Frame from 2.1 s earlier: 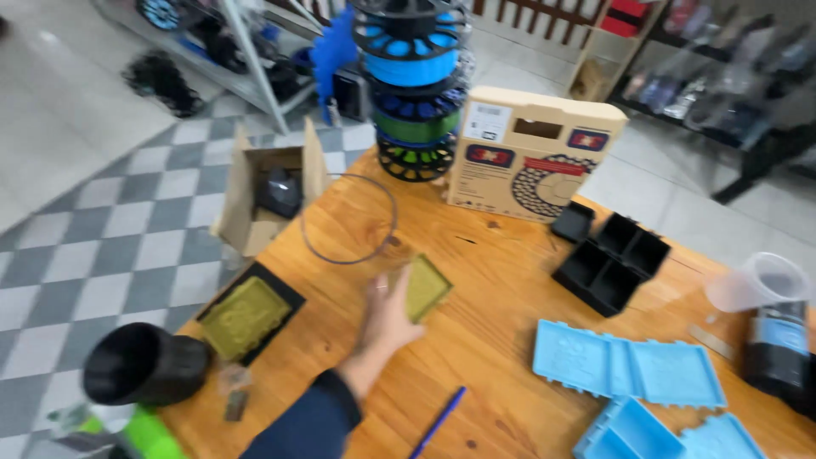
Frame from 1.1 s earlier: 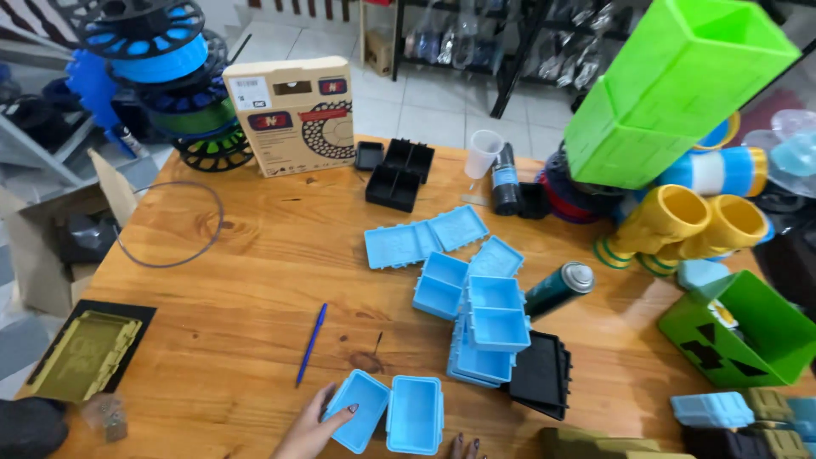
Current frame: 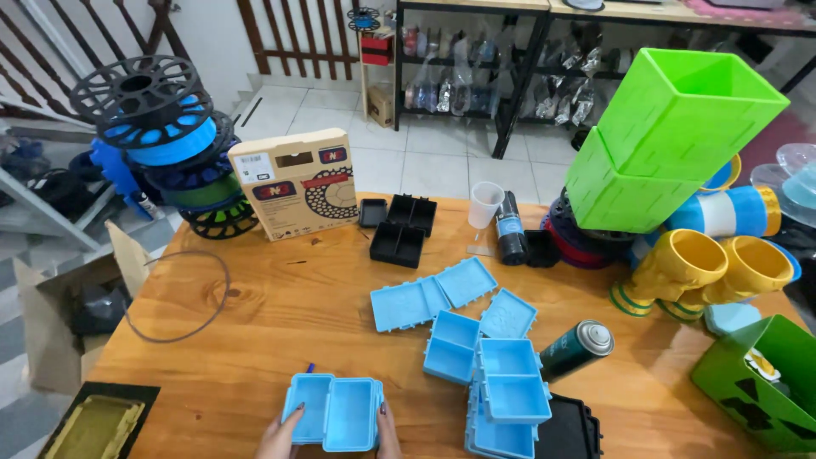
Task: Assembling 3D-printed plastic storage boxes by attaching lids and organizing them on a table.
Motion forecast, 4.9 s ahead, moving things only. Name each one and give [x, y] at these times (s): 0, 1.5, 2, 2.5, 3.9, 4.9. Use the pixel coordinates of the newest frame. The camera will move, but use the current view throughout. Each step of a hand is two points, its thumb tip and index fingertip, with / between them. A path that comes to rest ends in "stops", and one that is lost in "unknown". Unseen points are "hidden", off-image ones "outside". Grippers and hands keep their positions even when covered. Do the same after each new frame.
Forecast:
light blue hinged case: [333, 412] [316, 406] stops
left hand: [300, 411]/[304, 407] outside outside outside outside outside

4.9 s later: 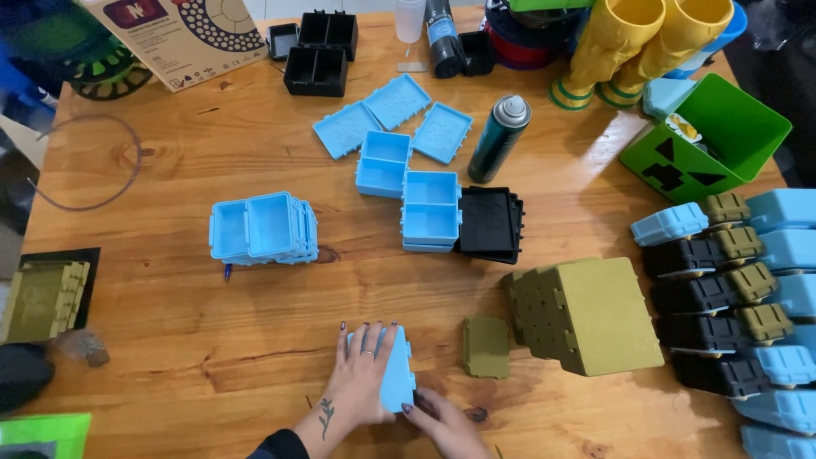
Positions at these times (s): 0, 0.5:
light blue box lid: [386, 368] [364, 351]
left hand: [398, 406]/[392, 323] [387, 358]/[391, 333]
right hand: [409, 410]/[404, 403] [392, 335]/[400, 311]

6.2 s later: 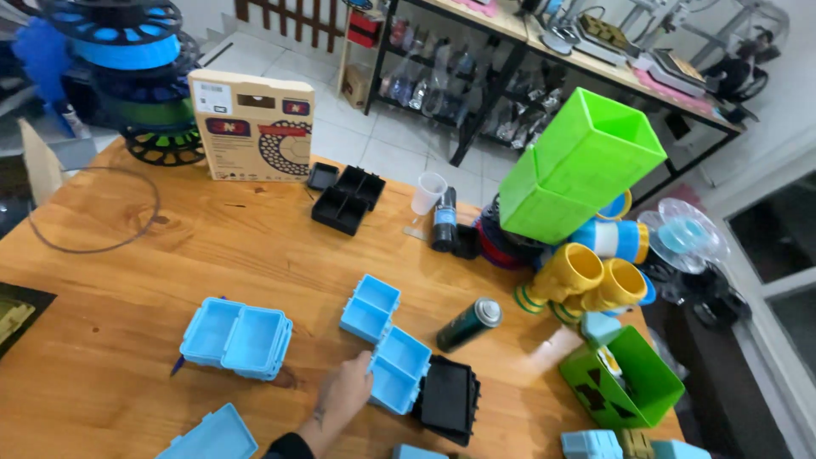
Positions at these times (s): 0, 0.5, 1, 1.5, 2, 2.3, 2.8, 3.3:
light blue two-compartment box: [398, 368] outside outside outside outside outside outside outside
left hand: [368, 376]/[364, 368] outside outside outside outside outside outside outside

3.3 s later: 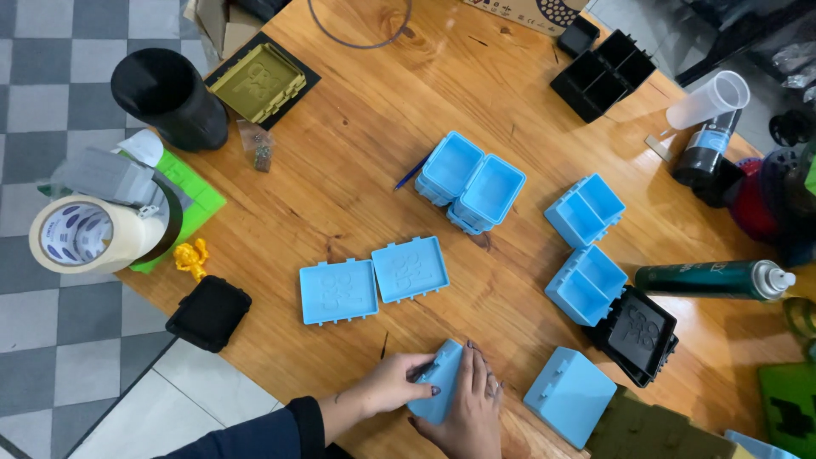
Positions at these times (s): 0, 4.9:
light blue box lid: [440, 382] [587, 396]
light blue two-compartment box: [425, 389] [556, 372]
light blue two-compartment box: [588, 284] [400, 353]
left hand: [429, 394]/[437, 360] [393, 331]/[392, 319]
right hand: [417, 417]/[468, 348] [429, 350]/[422, 336]

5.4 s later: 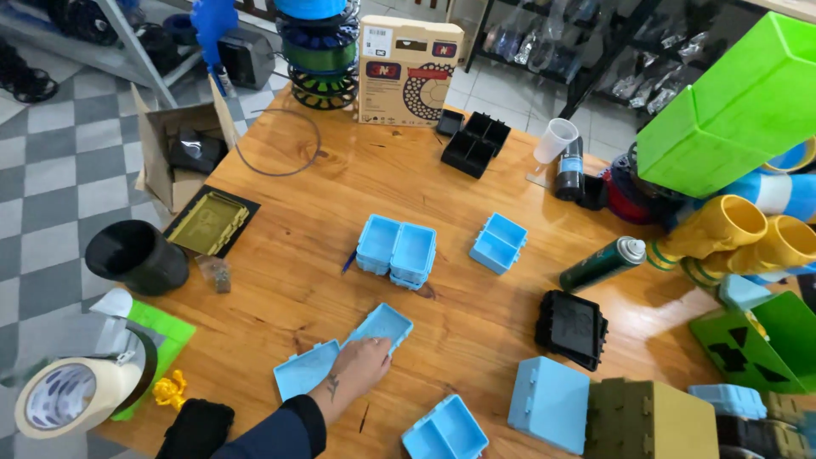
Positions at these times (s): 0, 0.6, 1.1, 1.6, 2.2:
light blue box lid: [381, 330] outside [449, 436] [446, 437] outside
light blue two-compartment box: [445, 432] [445, 432] [425, 446] [427, 443] [419, 449]
left hand: [387, 357]/[383, 354] outside [404, 445]/[404, 414] [427, 449]/[425, 418] [420, 449]/[423, 432]

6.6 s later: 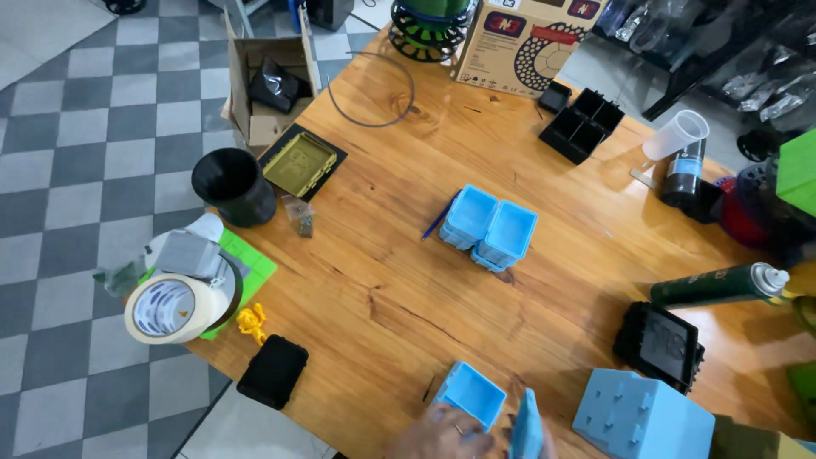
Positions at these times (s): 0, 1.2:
light blue two-compartment box: [467, 400] [449, 411]
left hand: [468, 441]/[479, 430] [455, 422]/[448, 392]

